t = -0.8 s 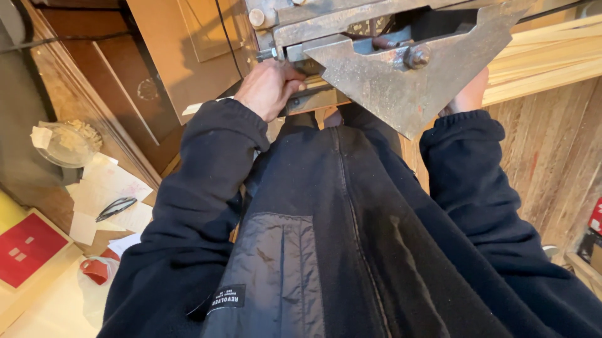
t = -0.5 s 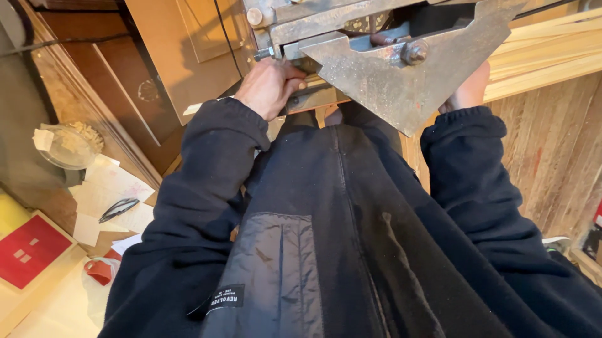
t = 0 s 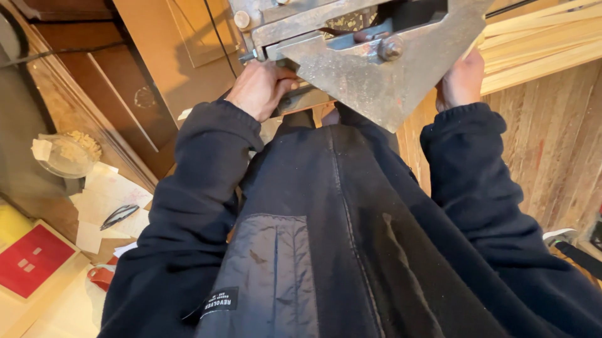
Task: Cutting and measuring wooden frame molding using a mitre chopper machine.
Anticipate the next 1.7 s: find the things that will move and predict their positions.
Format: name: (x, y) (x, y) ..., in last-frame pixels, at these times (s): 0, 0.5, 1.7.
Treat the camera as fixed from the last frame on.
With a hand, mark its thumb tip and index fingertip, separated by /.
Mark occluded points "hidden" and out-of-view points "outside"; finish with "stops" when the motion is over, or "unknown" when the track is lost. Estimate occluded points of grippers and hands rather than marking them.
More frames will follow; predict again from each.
light wooden molding strip: (305, 84) (460, 34) (493, 26)
left hand: (293, 80)/(294, 77) (285, 80)/(290, 68) (285, 82)/(288, 64)
right hand: (448, 41)/(442, 37) (447, 41)/(458, 31) (407, 56)/(403, 37)

